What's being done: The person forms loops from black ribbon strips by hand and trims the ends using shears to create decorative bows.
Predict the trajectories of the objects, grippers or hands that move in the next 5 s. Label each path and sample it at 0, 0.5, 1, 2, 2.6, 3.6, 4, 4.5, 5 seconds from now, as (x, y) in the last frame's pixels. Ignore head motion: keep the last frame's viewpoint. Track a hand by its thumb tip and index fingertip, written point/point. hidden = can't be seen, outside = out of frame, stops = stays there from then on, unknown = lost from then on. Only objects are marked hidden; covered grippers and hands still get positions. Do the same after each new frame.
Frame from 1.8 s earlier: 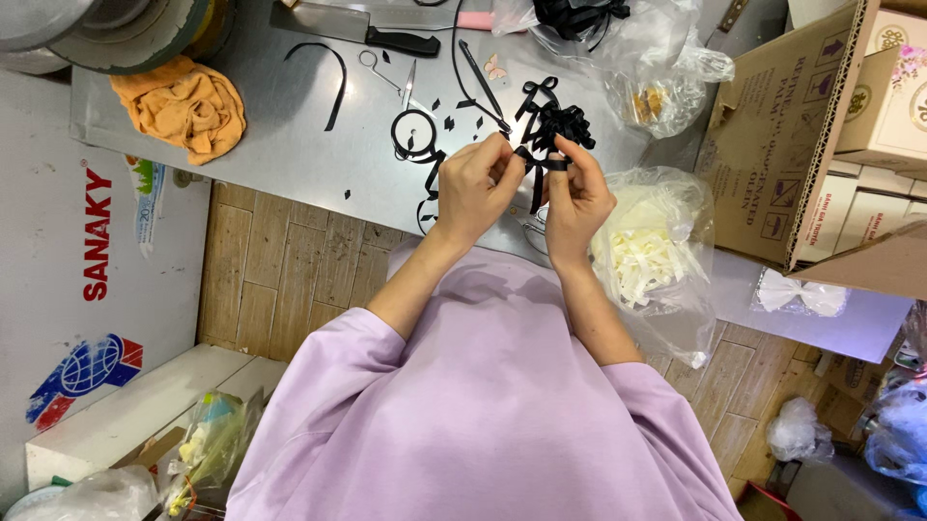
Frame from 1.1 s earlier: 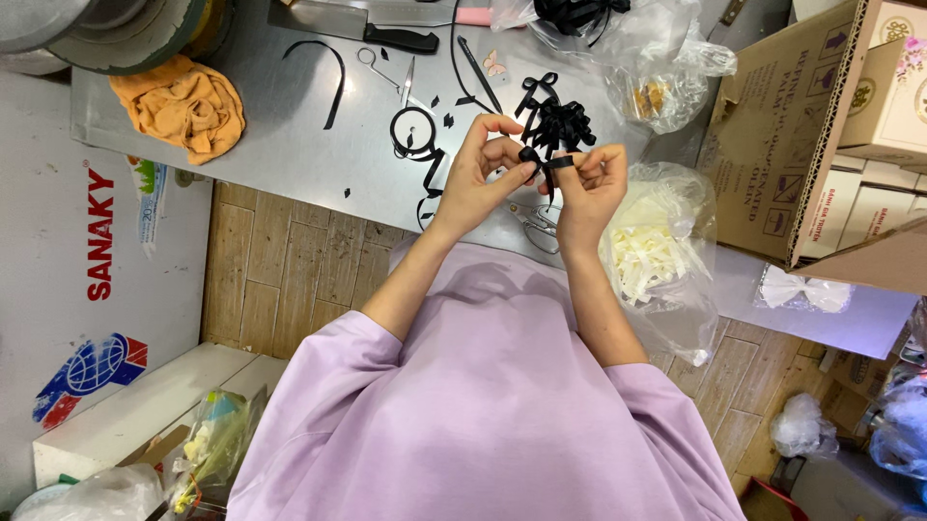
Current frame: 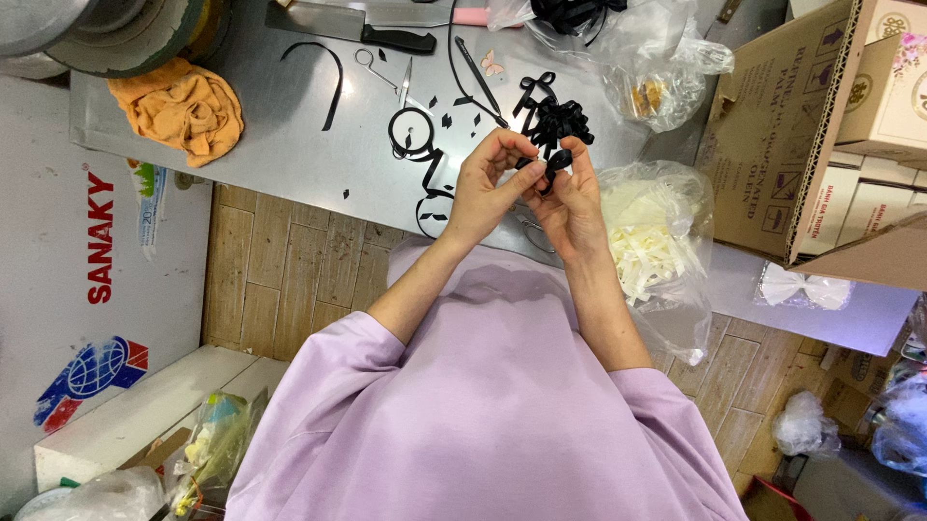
small black ribbon bow: (545, 168) (552, 181) (559, 148) hidden hidden hidden hidden hidden hidden
black ribbon strip: (430, 191) (430, 191) (430, 191) (513, 179) (511, 200) (449, 105) (470, 104) (439, 107) (452, 109)
left hand: (540, 166)/(534, 152) (543, 185)/(538, 144) (527, 165)/(521, 128) (520, 169)/(519, 159) (503, 132)/(510, 111) (435, 85)/(427, 100) (432, 110)/(429, 115) (401, 86)/(398, 94) (443, 101)/(451, 106)
right hand: (562, 175)/(564, 142) (598, 178)/(568, 164) (563, 155)/(561, 149) (542, 176)/(553, 162) (544, 177)/(539, 181) (497, 151)/(496, 149) (551, 136)/(540, 152) (504, 156)/(501, 164) (494, 144)/(487, 146)

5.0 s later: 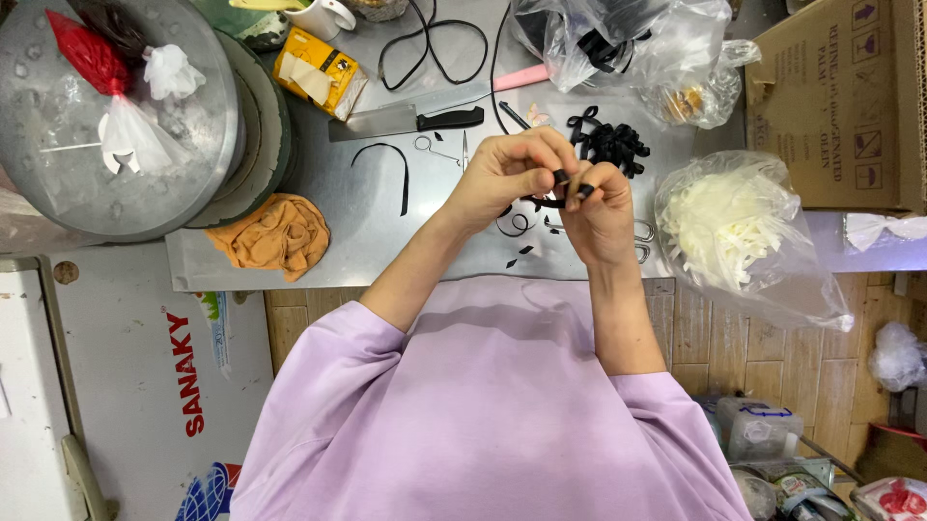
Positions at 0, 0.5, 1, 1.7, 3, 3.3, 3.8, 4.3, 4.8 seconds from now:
black ribbon strip: (568, 185) (572, 169) (562, 177) (557, 182) (546, 161) (553, 166) (556, 179) (566, 170) (558, 180)
left hand: (551, 179)/(555, 179) (560, 173)/(570, 161) (556, 188)/(568, 168) (548, 192)/(564, 172) (514, 150)/(513, 152) (547, 175)/(528, 135) (563, 201)/(544, 144) (556, 191)/(533, 146) (550, 180)/(532, 136)
right hand: (594, 198)/(584, 200) (591, 176)/(584, 164) (568, 180)/(558, 176) (557, 198)/(554, 184) (586, 172)/(601, 176) (580, 177)/(599, 181) (603, 180)/(619, 182) (565, 178)/(574, 157) (556, 198)/(563, 191)

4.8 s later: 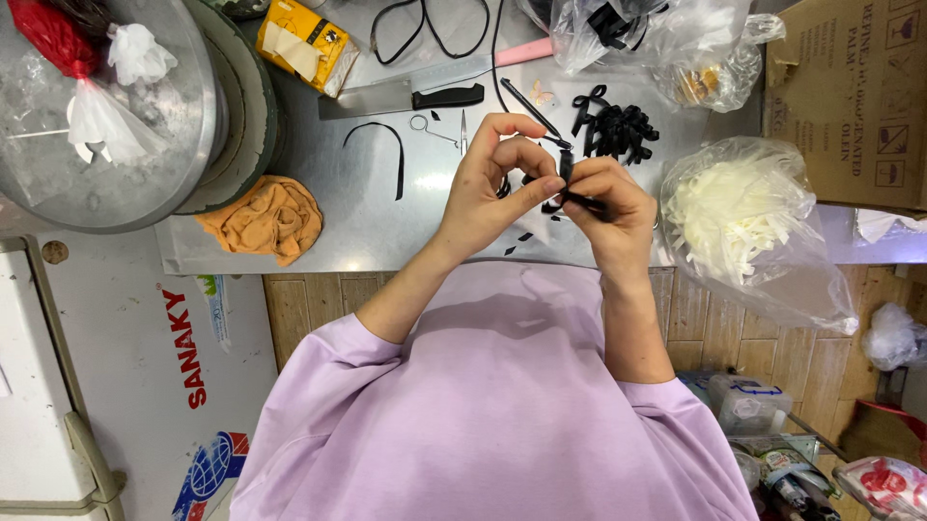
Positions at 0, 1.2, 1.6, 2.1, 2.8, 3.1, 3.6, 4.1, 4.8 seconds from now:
black ribbon strip: (566, 185) (608, 181) (581, 191) (565, 198) (574, 194) (586, 197) (578, 188) (569, 178) (561, 183)
left hand: (557, 185)/(539, 138) (550, 202)/(550, 162) (553, 186)/(563, 169) (543, 179)/(550, 161) (550, 193)/(539, 164) (558, 202)/(543, 154) (546, 193)/(563, 160) (545, 169)/(546, 165) (537, 172)/(534, 157)
right hand: (562, 201)/(570, 194) (616, 185)/(618, 184) (581, 195)/(585, 186) (577, 189)/(583, 179) (608, 181)/(624, 196) (609, 177)/(638, 195) (593, 170)/(609, 170) (592, 169)/(612, 186) (581, 174)/(601, 204)

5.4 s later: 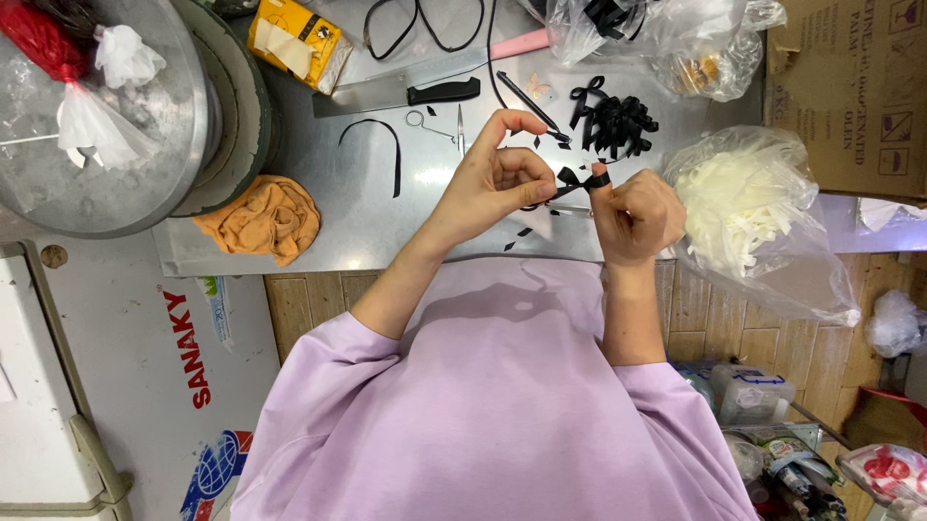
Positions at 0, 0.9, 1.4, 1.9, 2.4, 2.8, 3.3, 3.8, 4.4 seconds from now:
black ribbon strip: (579, 182) (569, 173) (566, 184) (551, 196) (566, 171) (563, 178) (577, 186) (577, 179) (551, 146)
metal shears: (579, 210) (579, 210) (579, 210) (579, 210) (579, 210) (579, 210) (579, 210) (579, 210) (600, 217)
left hand: (553, 187)/(542, 135) (547, 169)/(538, 166) (544, 176)/(546, 158) (544, 177)/(549, 145) (555, 189)/(544, 179) (542, 167)/(534, 175) (552, 217)/(554, 174) (563, 219)/(546, 184) (553, 198)/(561, 157)
right hand: (593, 167)/(622, 196) (590, 163)/(622, 179) (584, 187)/(603, 182) (565, 201)/(572, 182) (571, 178)/(579, 175) (566, 188)/(576, 182) (588, 188)/(600, 180) (598, 174)/(607, 162) (615, 236)/(630, 211)

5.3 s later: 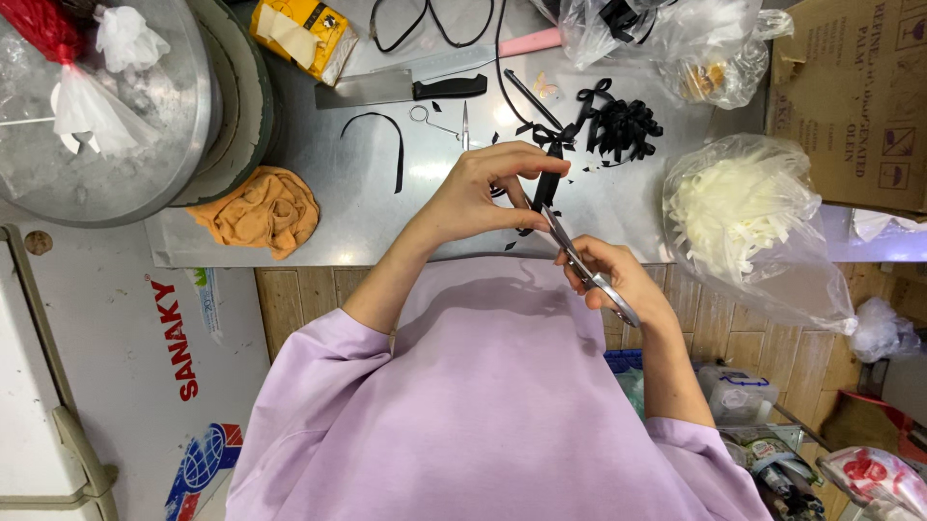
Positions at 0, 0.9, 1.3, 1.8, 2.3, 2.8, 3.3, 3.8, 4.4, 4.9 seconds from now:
black ribbon strip: (552, 162) (562, 167) (500, 127) (535, 160) (597, 155) (615, 132) hidden hidden hidden hidden
black ribbon strip: hidden hidden (531, 216) (531, 216) (531, 216) (533, 215) (560, 178) (588, 193) (640, 210) (620, 182)
metal shears: (582, 268) (571, 261) (584, 212) (627, 201) stops
left hand: (547, 226)/(566, 169) (541, 245)/(570, 183) (504, 162)/(508, 140) (523, 196)/(511, 179) (503, 173)/(489, 166) (522, 206)/(524, 194) (542, 184)/(539, 170) (589, 197)/(588, 177) (563, 212)/(551, 212) (585, 188)/(598, 177)
right hand: (587, 306)/(559, 265) (569, 299)/(548, 259) (594, 232)/(596, 204) (570, 183)/(556, 174) (605, 157)/(604, 163) (644, 138)/(644, 136) (567, 190)/(557, 194) (589, 214)/(591, 207) (716, 207)/(682, 222) (618, 198)/(625, 180)

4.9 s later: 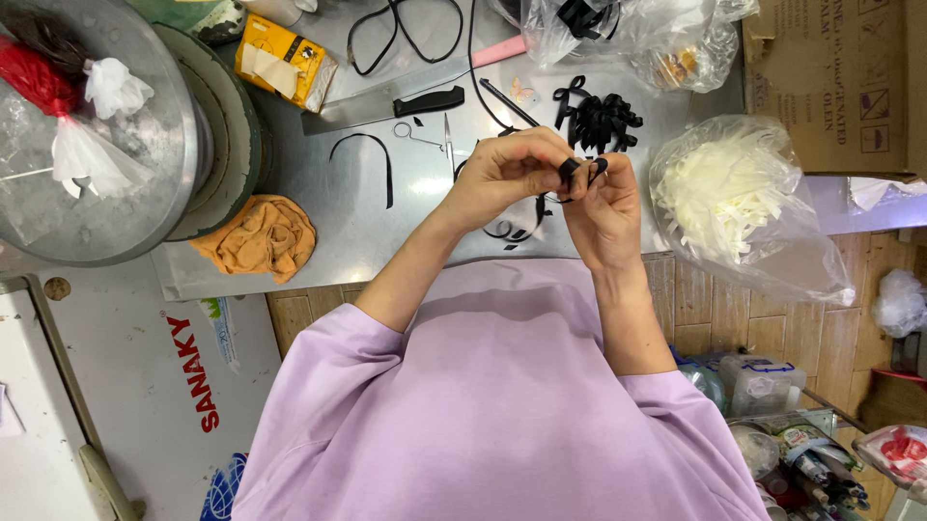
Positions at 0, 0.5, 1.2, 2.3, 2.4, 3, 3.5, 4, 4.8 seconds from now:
black ribbon strip: (577, 172) (579, 186) (570, 200) (576, 202) (565, 203) (545, 180) (561, 191) (554, 195) (563, 197)
left hand: (556, 182)/(568, 170) (562, 204)/(581, 180) (557, 208)/(580, 188) (562, 210)/(566, 189) (557, 205)/(563, 191) (560, 198)/(527, 144) (553, 217)/(541, 163) (541, 191)/(514, 147) (541, 203)/(538, 149)
right hand: (592, 189)/(598, 170) (595, 177)/(586, 178) (589, 213)/(570, 193) (578, 196)/(598, 195) (563, 198)/(582, 195) (578, 201)/(597, 200) (619, 189)/(638, 190) (559, 218)/(567, 192) (557, 204)/(556, 191)

